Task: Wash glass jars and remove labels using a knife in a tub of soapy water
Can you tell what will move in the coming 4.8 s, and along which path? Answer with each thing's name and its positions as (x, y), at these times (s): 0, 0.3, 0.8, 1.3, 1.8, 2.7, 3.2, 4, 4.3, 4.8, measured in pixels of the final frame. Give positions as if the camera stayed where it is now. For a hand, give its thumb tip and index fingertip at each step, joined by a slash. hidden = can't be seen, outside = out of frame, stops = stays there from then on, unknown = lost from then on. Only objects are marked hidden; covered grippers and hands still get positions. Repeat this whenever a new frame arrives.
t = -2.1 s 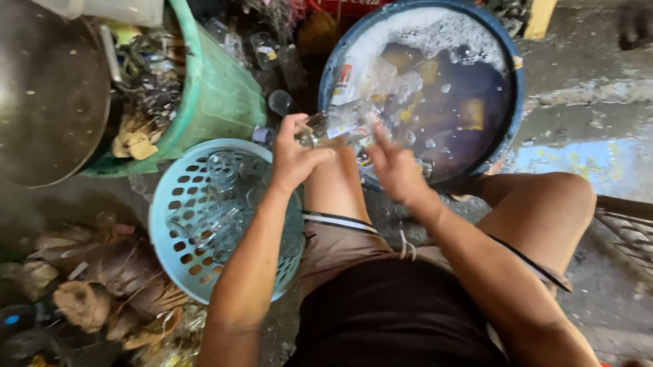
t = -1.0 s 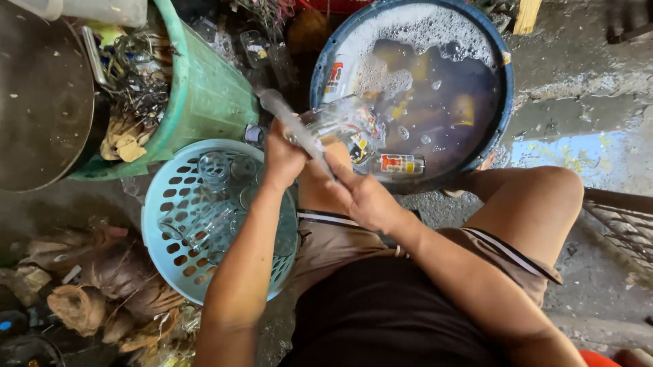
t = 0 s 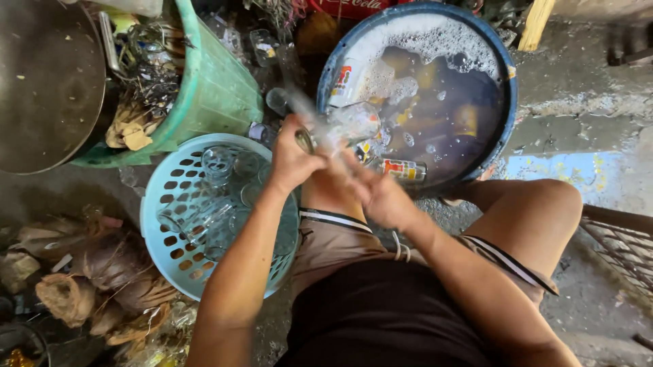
clear glass jar: (340, 126) (336, 127) (339, 132) (341, 135) (349, 141) (351, 124) (412, 98) (432, 83) (403, 93) (392, 107)
knife: (321, 133) (374, 130) (375, 129) hidden hidden (379, 134) (389, 120) (403, 100) (418, 113) (421, 112)
left hand: (331, 160)/(314, 123) (321, 162)/(307, 118) (319, 162)/(312, 125) (316, 159)/(320, 134) (323, 155)/(334, 140) (321, 160)/(313, 120) (376, 123)/(384, 91) (390, 114)/(387, 78) (372, 122)/(359, 82) (367, 130)/(347, 88)
right hand: (342, 185)/(336, 158) (373, 164)/(371, 145) (377, 160)/(374, 140) (374, 175)/(364, 159) (386, 162)/(376, 142) (382, 168)/(381, 151) (420, 148)/(418, 143) (408, 143)/(410, 125) (410, 149)/(415, 128) (413, 153)/(421, 130)

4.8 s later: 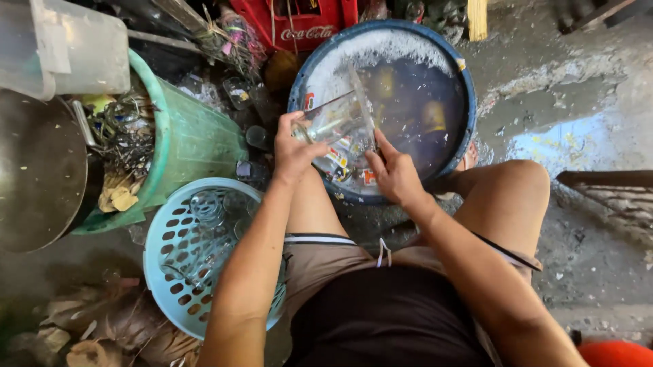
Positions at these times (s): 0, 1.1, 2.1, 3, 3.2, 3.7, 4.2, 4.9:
clear glass jar: (332, 119) (365, 92) (178, 269) (199, 248) (212, 239) stops
knife: (366, 117) hidden (405, 163) (409, 140) (410, 134) (482, 71) (514, 49) (513, 57)
left hand: (325, 144)/(299, 111) (351, 112)/(350, 83) (206, 263)/(173, 260) (207, 230)/(184, 233) (204, 232)/(167, 235) (387, 138)/(375, 122) (447, 129)/(427, 130) (433, 116)/(429, 105)
right hand: (368, 156)/(372, 133) (397, 166)/(391, 153) (406, 174)/(410, 184) (393, 176)/(404, 172) (409, 149)/(411, 163) (471, 70)/(469, 74) (504, 45)/(505, 35) (501, 58)/(517, 48)

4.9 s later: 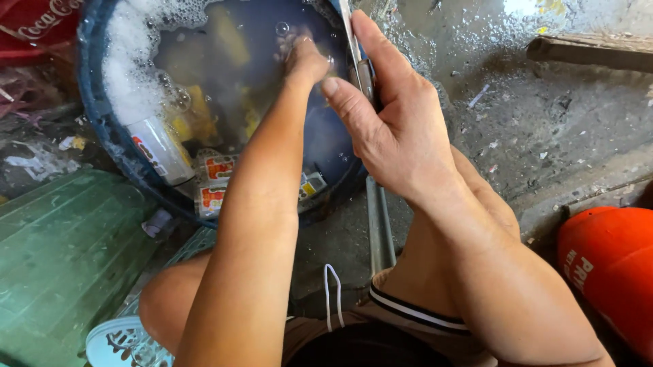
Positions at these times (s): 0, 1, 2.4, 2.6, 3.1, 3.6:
knife: (357, 56) (329, 103) (203, 293) outside (172, 318) (106, 341)
glass jar with yellow label: hidden (233, 135) (159, 333) (156, 320) (148, 334) (147, 334)
left hand: (323, 59)/(311, 39) (249, 154)/(204, 115) (183, 356)/(121, 349) (174, 350)/(119, 340) (177, 356)/(110, 346) (173, 362)/(112, 349)
right hand: (331, 83)/(361, 18) (310, 120)/(308, 122) (226, 317)/(224, 291) outside/(178, 360) (210, 348)/(199, 313) (204, 360)/(198, 340)

